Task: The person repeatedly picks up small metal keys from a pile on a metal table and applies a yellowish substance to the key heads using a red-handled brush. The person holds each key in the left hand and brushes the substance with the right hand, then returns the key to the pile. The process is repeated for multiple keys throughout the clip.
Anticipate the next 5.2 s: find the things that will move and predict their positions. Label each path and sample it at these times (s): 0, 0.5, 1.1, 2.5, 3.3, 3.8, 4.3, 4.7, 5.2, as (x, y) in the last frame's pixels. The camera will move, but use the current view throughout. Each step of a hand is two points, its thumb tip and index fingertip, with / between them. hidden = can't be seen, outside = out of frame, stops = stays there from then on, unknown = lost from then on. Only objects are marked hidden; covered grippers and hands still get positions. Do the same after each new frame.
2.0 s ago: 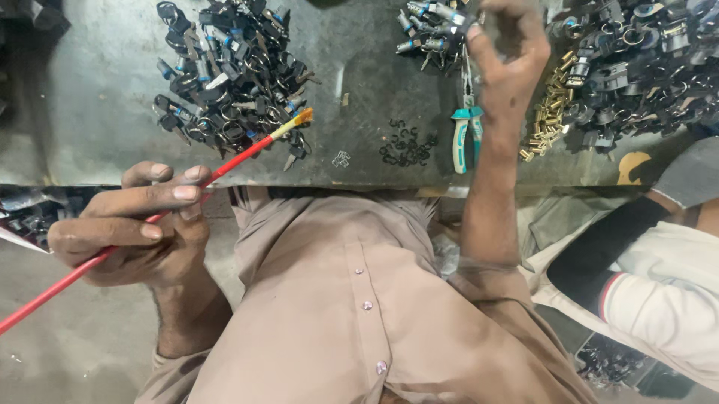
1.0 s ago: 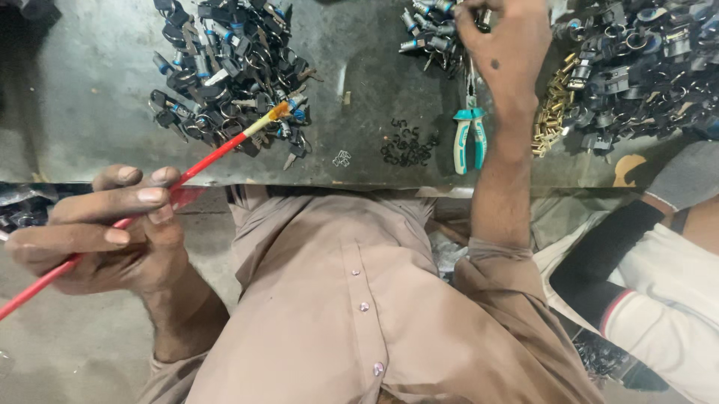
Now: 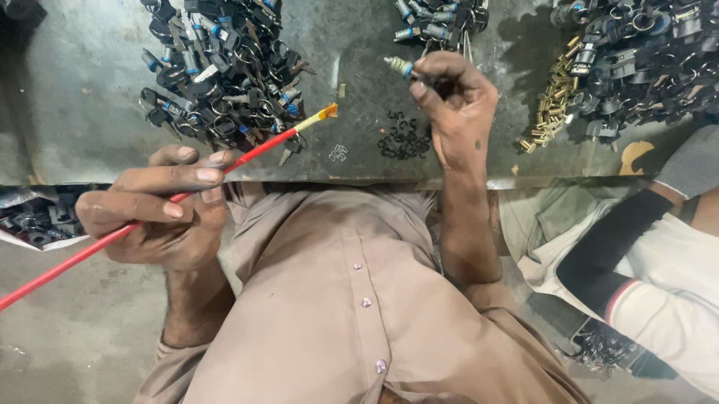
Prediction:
red-handled brush: (166, 205) (208, 210) (233, 219) (163, 221) (109, 211) (124, 205) (167, 224) (180, 238) (196, 248)
blue-banded lock cylinder with black keys: (413, 73) (400, 115) (390, 131) (441, 83) hidden hidden hidden hidden hidden
blue-banded lock cylinder with black keys: hidden hidden hidden hidden (291, 108) (363, 99) (373, 134) stops
left hand: (212, 176)/(165, 198) (249, 193)/(209, 204) (276, 204)/(240, 220) (208, 186)/(168, 211) (133, 185)/(75, 219) (144, 179)/(82, 208) (210, 199)/(149, 218) (228, 210)/(177, 230) (244, 222)/(211, 254)
right hand: (415, 87)/(427, 70) (393, 126)/(442, 110) (382, 140)/(456, 134) (435, 93)/(502, 85) (286, 120)/(284, 94) (377, 101)/(367, 88) (374, 133)/(386, 127) stops

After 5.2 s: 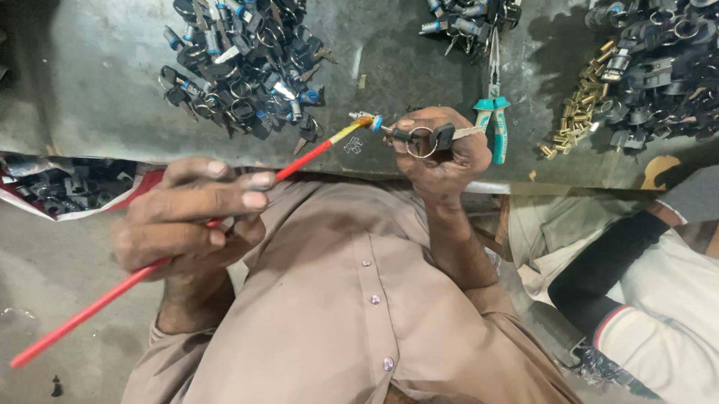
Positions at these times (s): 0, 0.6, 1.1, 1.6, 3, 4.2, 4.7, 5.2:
red-handled brush: (204, 230) (203, 249) (189, 258) (206, 262) (226, 226) (213, 249) (152, 236) (127, 205)
blue-banded lock cylinder with black keys: (392, 130) (390, 133) (389, 130) (392, 132) (401, 131) (401, 133) (418, 122) (469, 22)
left hand: (253, 208)/(218, 237) (261, 221)/(223, 243) (256, 226)/(220, 260) (249, 249)/(218, 253) (267, 221)/(242, 231) (255, 235)/(231, 243) (200, 189)/(190, 208) (125, 197)/(130, 200)
right hand: (393, 132)/(408, 126) (392, 132)/(408, 128) (394, 136)/(408, 126) (397, 131)/(408, 124) (403, 142)/(428, 138) (399, 145)/(425, 144) (418, 133)/(442, 129) (459, 29)/(475, 19)

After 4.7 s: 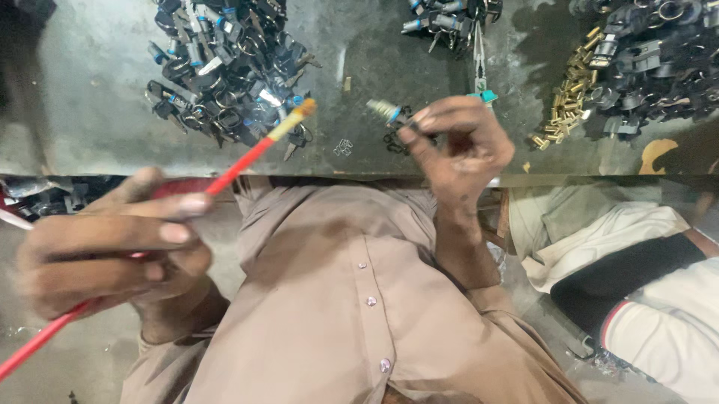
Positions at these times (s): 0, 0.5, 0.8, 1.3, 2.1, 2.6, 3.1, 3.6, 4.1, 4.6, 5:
red-handled brush: (146, 249) (125, 220) (103, 207) (106, 191) (107, 199) (111, 198) (114, 191) (256, 95) (262, 95) (228, 109) (257, 95)
blue-banded lock cylinder with black keys: (407, 120) (451, 18) hidden hidden hidden hidden hidden hidden hidden hidden hidden
blue-banded lock cylinder with black keys: (297, 102) (297, 102) (300, 101) (344, 100) (294, 104) (296, 111) (310, 93) (291, 152) (339, 138) (360, 128) (319, 157)
left hand: (191, 201)/(183, 220) (122, 212)/(128, 215) (108, 202)/(64, 204) (110, 178)/(55, 194) (115, 184)/(67, 206) (118, 183)/(69, 201) (124, 174)/(75, 193) (239, 106)/(217, 108) (251, 105)/(220, 104) (222, 114)/(194, 113) (251, 96)/(229, 95)
right hand: (408, 132)/(431, 126) (442, 25)/(457, 14) (312, 114)/(302, 91) (348, 100)/(338, 88) (314, 94)/(314, 76) (297, 130)/(286, 77) (312, 102)/(301, 67) (307, 156)/(320, 124) (337, 150)/(355, 121) (348, 144)/(355, 112) (326, 169)/(320, 150)

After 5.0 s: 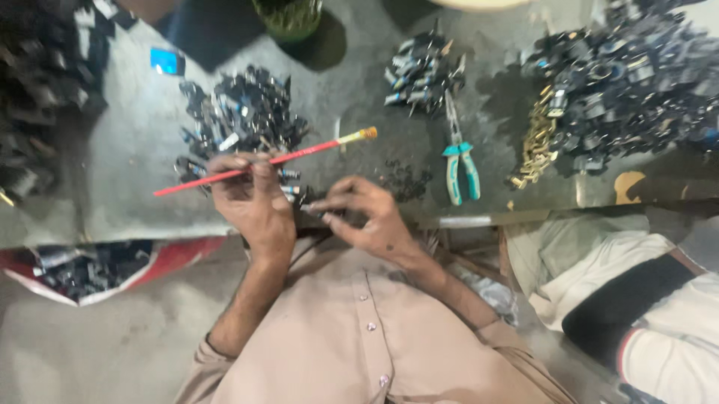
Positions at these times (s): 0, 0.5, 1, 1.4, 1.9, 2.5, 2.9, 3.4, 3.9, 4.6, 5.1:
red-handled brush: (267, 162) (299, 167) (272, 201) (269, 242) (279, 253) (264, 257) (269, 258) (252, 257) (235, 258) (270, 251) (276, 262)
blue-banded lock cylinder with black keys: (322, 210) (330, 218) (408, 191) (404, 194) (397, 194) (396, 199) (395, 197) (395, 196) (396, 192) stops
left hand: (262, 163)/(243, 164) (295, 165)/(278, 162) (270, 206)/(244, 202) (284, 236)/(252, 245) (294, 251)/(260, 262) (269, 257)/(241, 271) (275, 261)/(245, 269) (273, 256)/(238, 262) (257, 249)/(216, 259) (283, 241)/(249, 256) (285, 256)/(261, 275)
right hand: (329, 220)/(323, 204) (334, 224)/(337, 208) (406, 200)/(424, 197) (400, 202)/(420, 200) (397, 206)/(418, 204) (395, 209)/(418, 208) (392, 209)/(413, 208) (391, 208)/(413, 209) (393, 207)/(415, 199) (398, 201)/(425, 196) (401, 200)/(433, 194)

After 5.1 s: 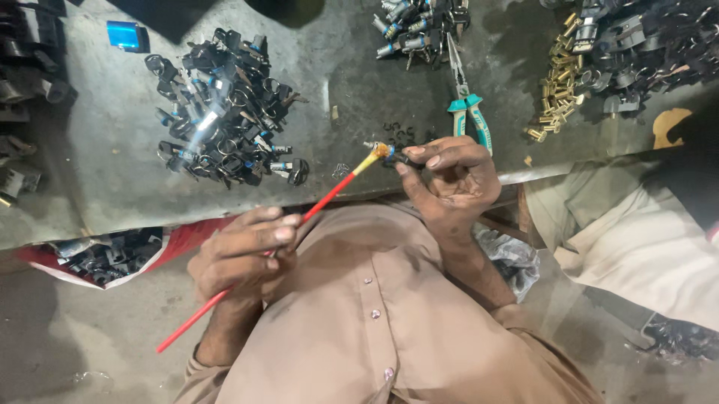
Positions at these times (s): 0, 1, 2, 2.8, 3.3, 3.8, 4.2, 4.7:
red-handled brush: (275, 244) (261, 252) (229, 238) (275, 250) (232, 235) (141, 246) (138, 245) (140, 238)
blue-banded lock cylinder with black keys: (400, 157) (399, 155) (410, 146) (411, 147) (449, 39) hidden hidden hidden
left hand: (284, 237)/(261, 258) (276, 251)/(254, 263) (243, 232)/(204, 242) (298, 241)/(262, 254) (249, 219)/(221, 236) (142, 232)/(112, 256) (145, 233)/(119, 253) (147, 224)/(122, 247)
right hand: (403, 167)/(437, 159) (403, 166)/(432, 160) (412, 156)/(441, 155) (414, 160)/(444, 173) (457, 50)/(489, 43) (280, 129)/(283, 88) (259, 119)/(241, 84) (260, 104)/(259, 80)

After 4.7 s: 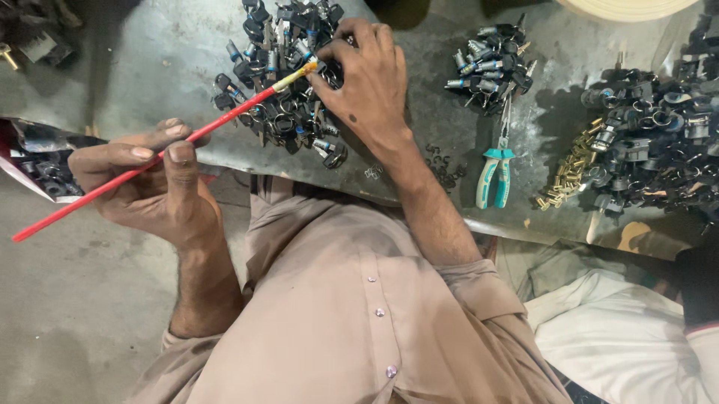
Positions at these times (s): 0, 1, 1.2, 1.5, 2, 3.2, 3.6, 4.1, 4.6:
red-handled brush: (163, 154) (292, 167) (284, 166) (289, 176) (282, 191) (261, 207) (285, 192) (300, 196) (296, 210)
blue-banded lock cylinder with black keys: (320, 65) (439, 167) (434, 161) (436, 169) (439, 166) (453, 166) (440, 167) stops
left hand: (179, 142)/(138, 155) (286, 169)/(248, 160) (278, 170)/(241, 160) (286, 177)/(248, 172) (289, 191)/(246, 188) (280, 205)/(242, 211) (285, 194)/(241, 186) (301, 203)/(268, 202) (305, 211)/(262, 210)
right hand: (316, 79)/(327, 57) (436, 178)/(458, 165) (434, 175)/(454, 165) (434, 180)/(456, 170) (434, 180)/(458, 173) (446, 180)/(464, 175) (434, 175)/(461, 177) (436, 179)/(472, 194) (435, 179)/(461, 201)

